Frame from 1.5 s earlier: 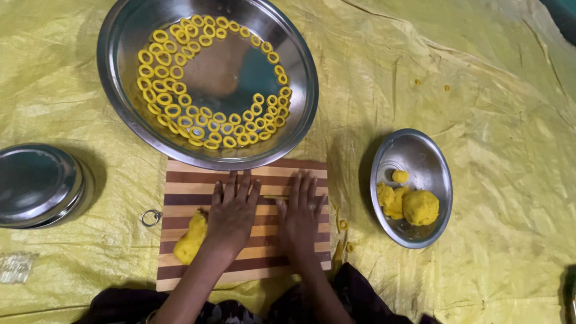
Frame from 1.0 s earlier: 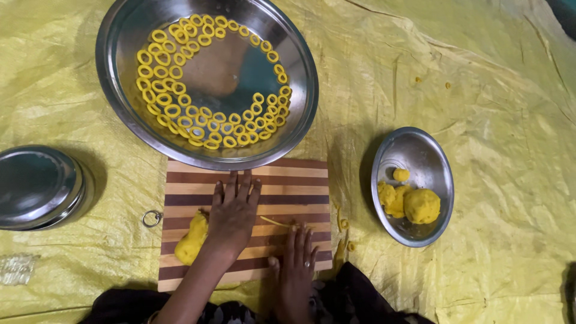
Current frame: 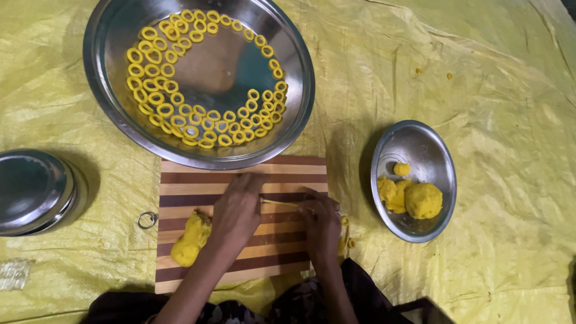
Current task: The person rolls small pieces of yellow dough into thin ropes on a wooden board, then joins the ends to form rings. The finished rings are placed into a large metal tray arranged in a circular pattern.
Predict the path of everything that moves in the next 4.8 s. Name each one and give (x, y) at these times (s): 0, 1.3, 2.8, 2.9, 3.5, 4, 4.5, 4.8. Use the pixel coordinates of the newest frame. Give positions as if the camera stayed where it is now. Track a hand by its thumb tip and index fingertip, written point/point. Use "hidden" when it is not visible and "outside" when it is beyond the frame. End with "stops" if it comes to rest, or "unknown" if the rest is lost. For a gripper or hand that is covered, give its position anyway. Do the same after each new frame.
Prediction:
yellow dough rope / ring: (280, 203) (283, 207) (245, 166) (225, 155) (204, 151) (201, 157) stops
short yellow dough strand: hidden hidden (258, 221) (233, 225) (212, 236) (218, 241) stops
left hand: (254, 200)/(261, 182) (279, 206)/(280, 201) (235, 166)/(246, 161) (211, 160)/(225, 148) (196, 153)/(203, 145) (201, 159)/(207, 147) (200, 161)/(202, 142) (183, 149)/(202, 154)
right hand: (301, 209)/(303, 205) (293, 218)/(294, 210) (269, 229)/(261, 215) (245, 238)/(238, 221) (223, 239)/(221, 229) (254, 214)/(252, 209) stops

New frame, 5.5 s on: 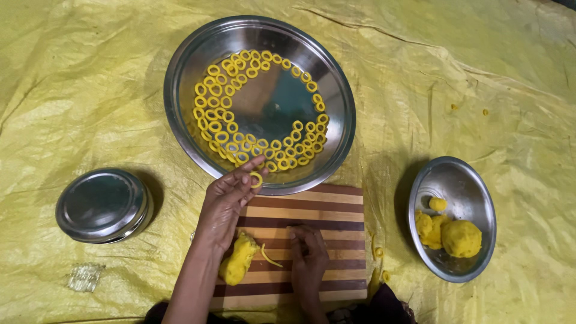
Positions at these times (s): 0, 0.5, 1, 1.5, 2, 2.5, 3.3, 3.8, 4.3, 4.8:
elongated yellow dough lump: (239, 259) (239, 259) (239, 259) (239, 259) (239, 259) (239, 259) (239, 259) (239, 259) (239, 259) (249, 241)
yellow dough rope / ring: (255, 180) (253, 179) (283, 210) (286, 213) (319, 114) (303, 120) stops
left hand: (251, 175)/(256, 177) (253, 178)/(254, 178) (286, 203)/(279, 208) (285, 207)/(277, 210) (269, 185)/(270, 179) (267, 183)/(268, 179) (250, 246)/(254, 242) outside (324, 275)/(327, 262) (261, 249)/(245, 214)
right hand: (294, 236)/(292, 232) (294, 237)/(293, 232) (292, 225)/(293, 203) (288, 219)/(286, 205) (320, 115)/(320, 100) (314, 125)/(300, 114) outside outside unknown

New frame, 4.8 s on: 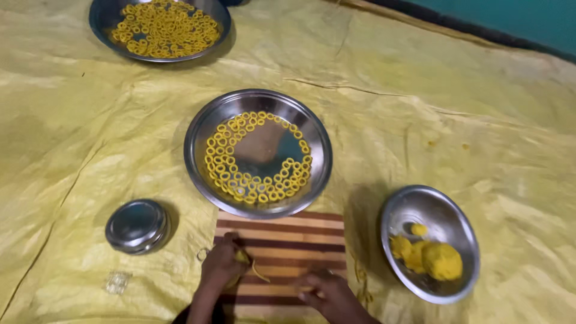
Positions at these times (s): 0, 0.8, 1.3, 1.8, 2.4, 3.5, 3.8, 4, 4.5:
elongated yellow dough lump: (239, 261) (260, 263) (275, 274) (232, 250) (248, 254) stops
yellow dough rope / ring: hidden hidden hidden (275, 281) (308, 259) (312, 257) (311, 259) (311, 259) hidden
left hand: (248, 267)/(238, 238) (266, 255)/(275, 234) (287, 261)/(295, 248) (245, 240)/(235, 228) (256, 233)/(252, 225) (254, 231)/(254, 225) (256, 232)/(255, 227) (257, 231)/(256, 225) (253, 229)/(253, 219)
right hand: (300, 296)/(295, 281) (278, 260)/(269, 245) (298, 266)/(295, 259) (280, 286)/(277, 276) (302, 301)/(309, 258) (319, 259)/(314, 251) (318, 266)/(313, 256) (323, 269)/(317, 255) (286, 252)/(300, 220)

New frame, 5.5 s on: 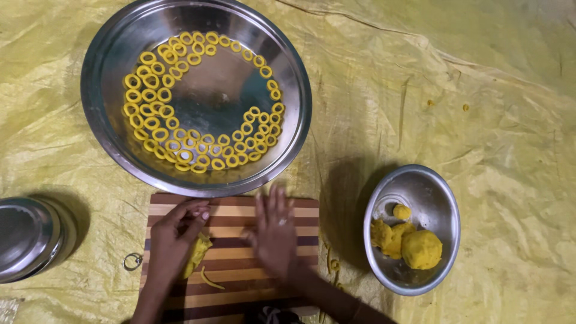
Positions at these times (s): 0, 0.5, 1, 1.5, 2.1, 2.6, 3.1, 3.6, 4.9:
yellow dough rope / ring: hidden (271, 243) (263, 244) (274, 240) (286, 234) (265, 248) (280, 225) hidden (265, 240)
right hand: (244, 232)/(262, 197) (260, 205)/(281, 174) (252, 209)/(275, 176) (260, 201)/(281, 172) (281, 242)/(306, 212) (237, 292)/(272, 251) (266, 239)/(292, 207) (270, 233)/(291, 202) (255, 264)/(278, 228)

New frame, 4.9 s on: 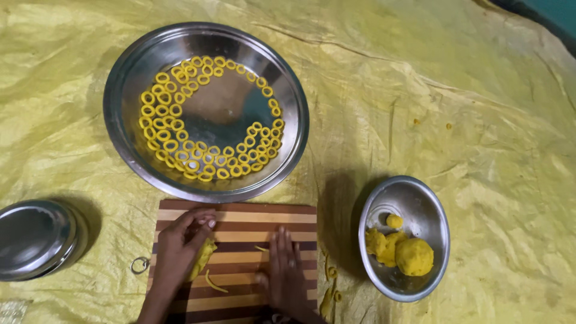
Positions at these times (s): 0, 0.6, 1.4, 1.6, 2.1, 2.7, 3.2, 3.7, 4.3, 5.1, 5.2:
yellow dough rope / ring: (265, 250) (266, 256) (264, 265) (260, 243) (263, 270) (269, 266) (279, 254) (267, 262) (272, 266) (267, 257) (269, 258)
left hand: (210, 225)/(212, 212) (211, 224)/(212, 212) (215, 226)/(218, 212) (216, 227)/(217, 217) (225, 245)/(224, 232) (255, 269)/(257, 256) (256, 266)/(259, 261) (260, 264)/(265, 257) (267, 276)/(270, 266) (258, 268)/(257, 262) (258, 268)/(256, 262)
right hand: (255, 274)/(277, 239) (259, 273)/(275, 236) (243, 303)/(257, 262) (249, 262)/(262, 225) (284, 279)/(279, 266) (279, 274)/(280, 263) (292, 268)/(290, 258) (274, 272)/(277, 262) (281, 266)/(282, 257) (262, 266)/(268, 245) (262, 267)/(268, 249)

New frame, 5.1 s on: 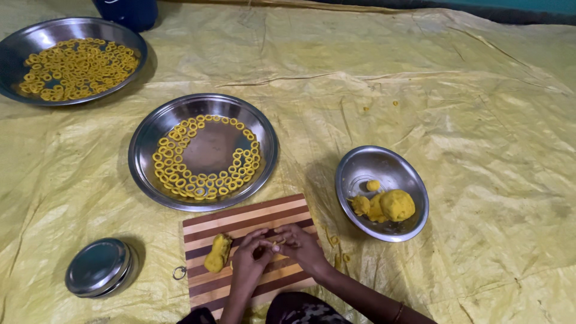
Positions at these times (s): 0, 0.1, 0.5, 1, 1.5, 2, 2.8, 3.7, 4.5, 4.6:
yellow dough rope / ring: (278, 241) (279, 241) (277, 244) (264, 238) (260, 240) (257, 240) (253, 241) (241, 156) (244, 148) (244, 148)
left hand: (273, 251)/(271, 247) (274, 251)/(271, 248) (274, 250)/(275, 247) (264, 243)/(268, 237) (258, 242)/(262, 236) (254, 240)/(258, 240) (243, 235)/(254, 238) (239, 158)/(239, 156) (246, 219)/(252, 211) (245, 264)/(254, 249)
right hand: (277, 249)/(278, 233) (276, 248)/(277, 235) (285, 238)/(283, 234) (293, 254)/(292, 244) (295, 269)/(292, 247) (294, 269)/(291, 247) (295, 269)/(293, 246) (291, 264)/(291, 252) (292, 278)/(291, 263) (294, 276)/(292, 260)

